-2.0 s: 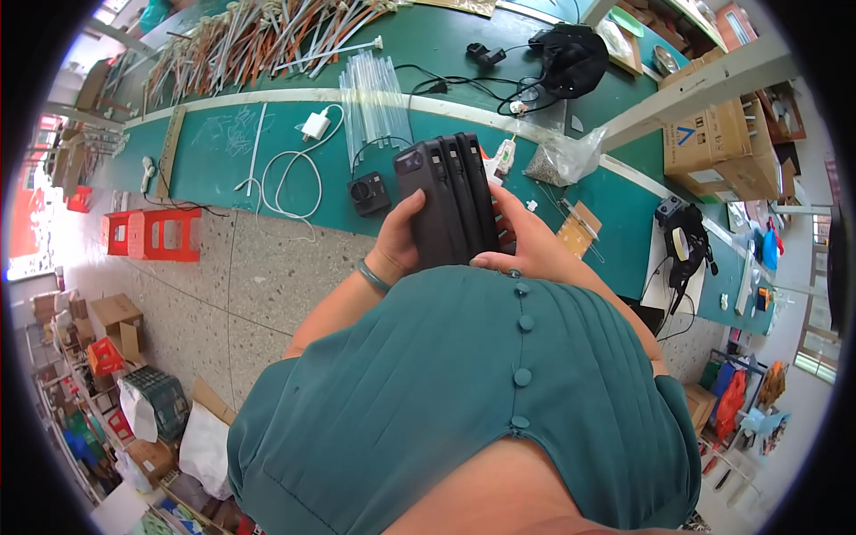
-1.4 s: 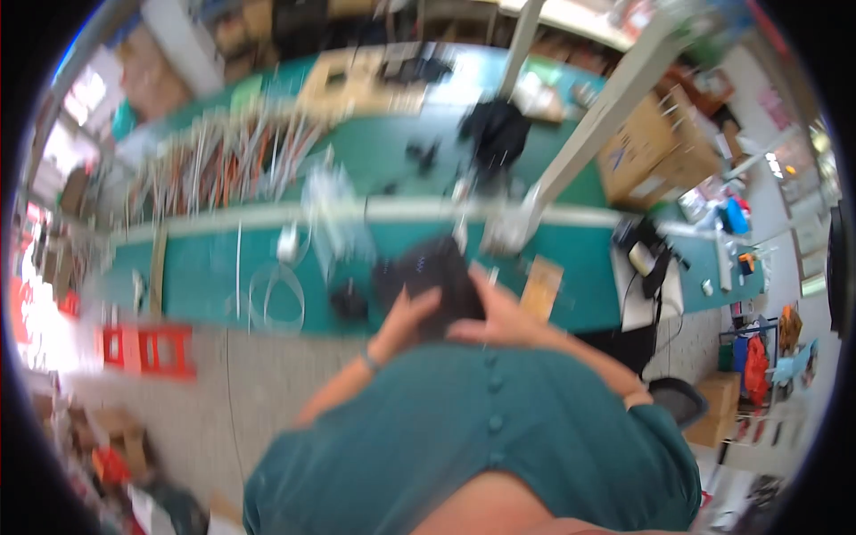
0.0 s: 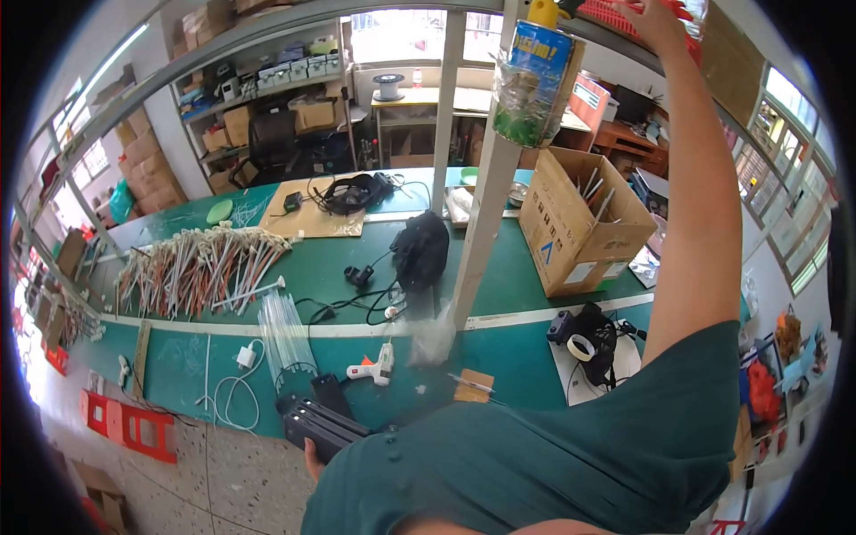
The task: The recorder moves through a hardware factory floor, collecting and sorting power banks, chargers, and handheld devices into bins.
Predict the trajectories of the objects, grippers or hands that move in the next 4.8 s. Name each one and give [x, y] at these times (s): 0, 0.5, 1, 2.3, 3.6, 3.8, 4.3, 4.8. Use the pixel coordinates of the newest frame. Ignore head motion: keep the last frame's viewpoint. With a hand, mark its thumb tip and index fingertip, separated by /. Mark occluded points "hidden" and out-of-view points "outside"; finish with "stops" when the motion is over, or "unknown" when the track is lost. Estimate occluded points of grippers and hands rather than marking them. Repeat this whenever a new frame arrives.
stack of black power banks: [325, 429] [331, 427] [309, 404] [299, 436] [301, 432] [296, 433] [300, 437] [313, 448]
red plastic basket: [639, 21] hidden hidden [423, 421] [422, 411] stops
gray power bank with glossy panel: hidden hidden hidden [409, 421] [425, 414] [430, 411] [442, 412] [442, 412]
left hand: [303, 439]/[318, 426] [304, 435]/[322, 420] [285, 398]/[302, 386] [278, 428]/[297, 422] [284, 424]/[303, 419] [280, 427]/[297, 421] [280, 434]/[298, 428] [293, 443]/[310, 437]
right hand: outside/[632, 4] [679, 44]/[672, 37] unknown

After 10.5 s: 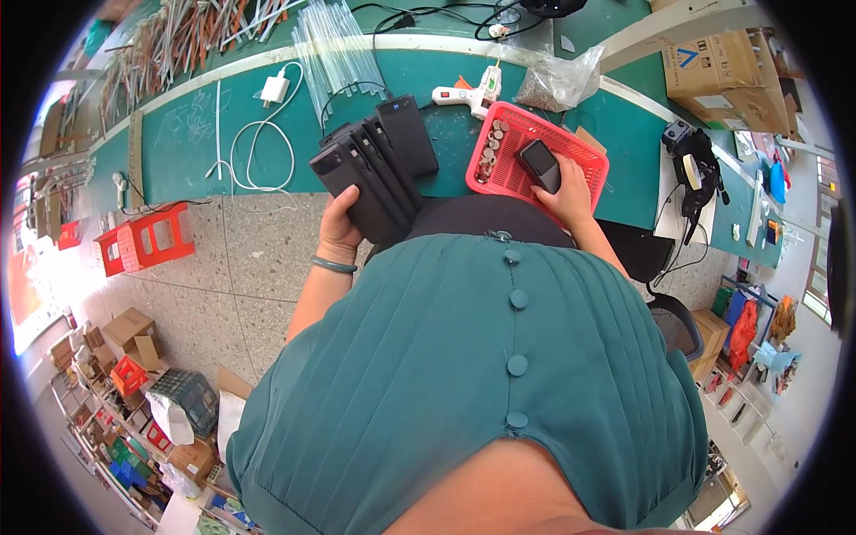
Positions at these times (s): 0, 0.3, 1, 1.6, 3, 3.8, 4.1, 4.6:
stack of black power banks: [368, 181] [384, 164] [553, 168] [561, 181] [575, 174] [550, 181] [558, 180] [581, 176]
gray power bank with glossy panel: [540, 166] [542, 168] [613, 205] [608, 204] [612, 208] [616, 216] [614, 206] [550, 146]
left hand: [352, 189]/[365, 162] [382, 191]/[383, 145] [568, 164]/[561, 141] [573, 188]/[581, 162] [560, 177]/[604, 144] [552, 162]/[582, 153] [561, 167]/[586, 147] [559, 135]/[560, 126]
right hand: [538, 187]/[556, 151] [537, 189]/[557, 154] [613, 205]/[614, 194] [616, 208]/[607, 194] [614, 209]/[608, 199] [618, 217]/[612, 207] [616, 206]/[612, 195] [582, 198]/[584, 161]

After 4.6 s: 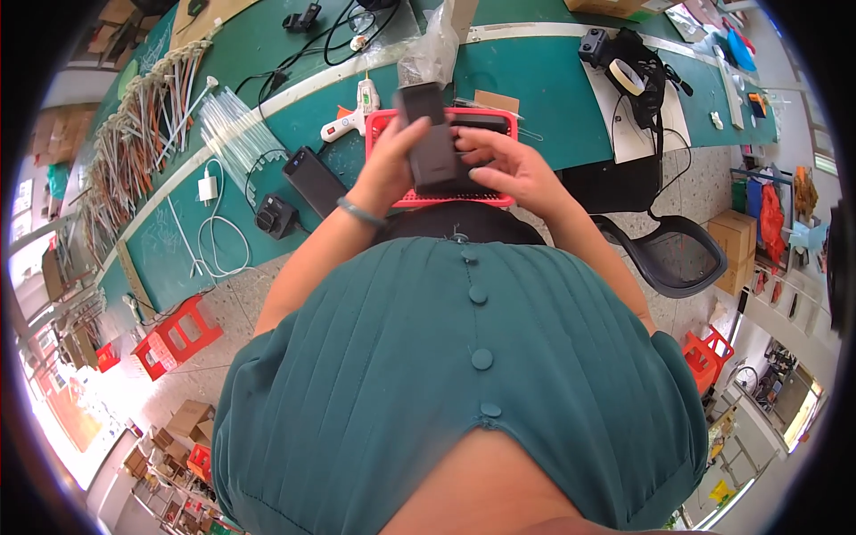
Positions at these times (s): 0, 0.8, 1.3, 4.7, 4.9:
stack of black power banks: [471, 150] [463, 161] [489, 157] hidden hidden
red plastic basket: [443, 158] [449, 160] [478, 148] hidden hidden
gray power bank with glossy panel: [428, 135] [356, 184] [358, 169] [305, 269] [306, 259]
left hand: [425, 121]/[435, 107] [350, 172]/[374, 159] [348, 156]/[380, 125] [286, 271]/[299, 257] [283, 258]/[297, 243]
right hand: [477, 173]/[471, 131] [508, 161]/[500, 164] [533, 178]/[523, 159] unknown

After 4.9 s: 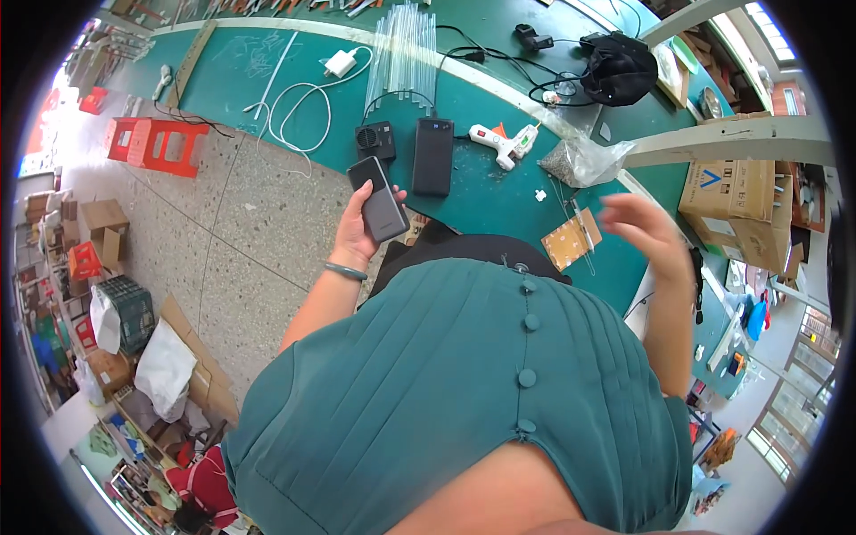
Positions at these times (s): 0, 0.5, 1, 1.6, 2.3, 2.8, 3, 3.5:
gray power bank with glossy panel: [379, 199] [340, 194] [331, 184] [351, 159] [358, 173] [356, 182] [319, 137] [334, 99]
black power bank with display and cable: [432, 156] [435, 157] [435, 157] [391, 147] [397, 144] [438, 153] [463, 139] [442, 165]
small black device with fan: [374, 140] [374, 140] [374, 140] [376, 144] [377, 149] [411, 151] [436, 134] [423, 151]
left hand: [365, 181]/[382, 181] [326, 174]/[349, 175] [319, 162]/[341, 165] [342, 138]/[364, 138] [335, 159]/[364, 149] [336, 162]/[368, 152] [306, 117]/[328, 114] [345, 86]/[350, 84]
right hand: [619, 227]/[607, 201] [430, 165]/[476, 146] [428, 167]/[459, 156] [407, 141]/[406, 138] [413, 129]/[410, 128] [457, 132]/[431, 138] [495, 126]/[460, 128] [493, 170]/[462, 157]

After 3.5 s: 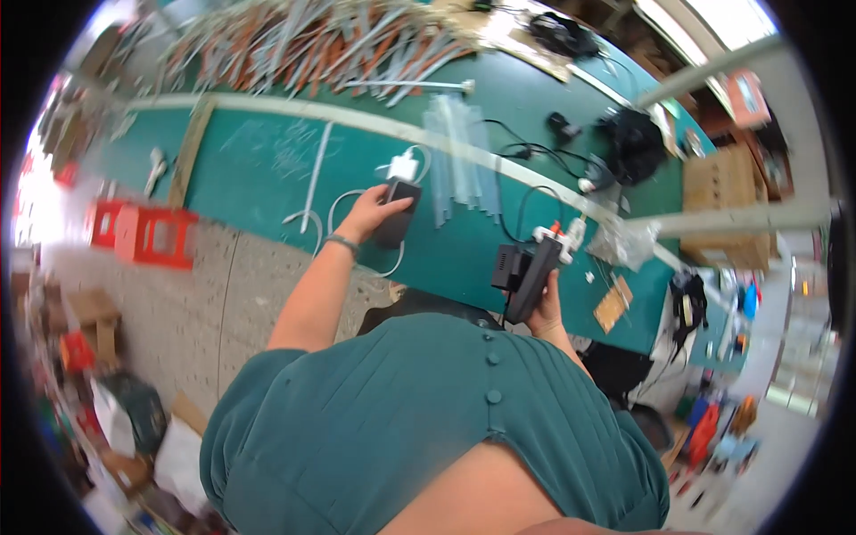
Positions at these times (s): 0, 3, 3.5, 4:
black power bank with display and cable: [534, 281] [190, 189] stops
small black device with fan: [510, 267] [218, 157] stops
black power cord with plug: hidden [204, 180] [225, 128] hidden
right hand: [561, 270]/[528, 259] [202, 178]/[207, 188] [213, 123]/[231, 119] [84, 94]/[92, 67]

